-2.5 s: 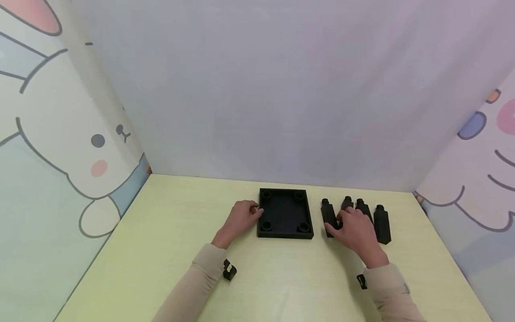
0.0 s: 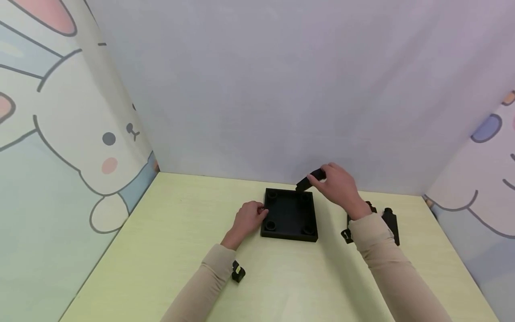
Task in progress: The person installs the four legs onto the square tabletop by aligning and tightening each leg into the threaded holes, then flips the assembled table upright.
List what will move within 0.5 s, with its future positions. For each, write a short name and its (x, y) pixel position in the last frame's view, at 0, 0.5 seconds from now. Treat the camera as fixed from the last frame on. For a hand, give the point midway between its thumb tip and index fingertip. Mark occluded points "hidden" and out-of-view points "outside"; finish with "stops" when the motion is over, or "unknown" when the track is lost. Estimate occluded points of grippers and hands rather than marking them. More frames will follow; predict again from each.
black square table leg: (311, 180) (293, 178)
right hand: (318, 177) (297, 175)

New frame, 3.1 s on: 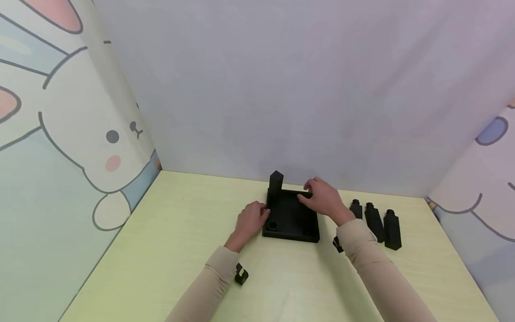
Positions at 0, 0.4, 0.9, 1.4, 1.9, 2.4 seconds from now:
left hand: (267, 215) (268, 215) (268, 213) (269, 212) (271, 201) (271, 183)
right hand: (304, 196) (314, 205) (317, 216) stops

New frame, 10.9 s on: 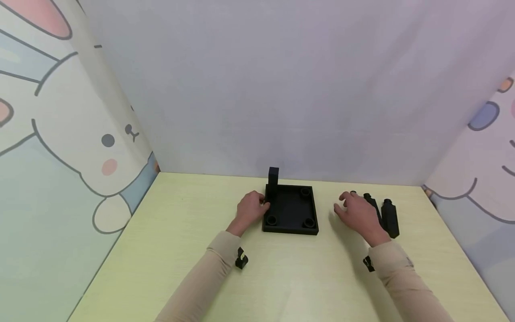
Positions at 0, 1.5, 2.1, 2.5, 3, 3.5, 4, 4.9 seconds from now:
black square table leg: (355, 207) (354, 204) (351, 193) (339, 185) (327, 179) (318, 178) (313, 182) (310, 182)
right hand: (341, 206) (362, 211) (356, 195) (343, 187) (333, 180) (323, 180) (315, 181) (313, 175)

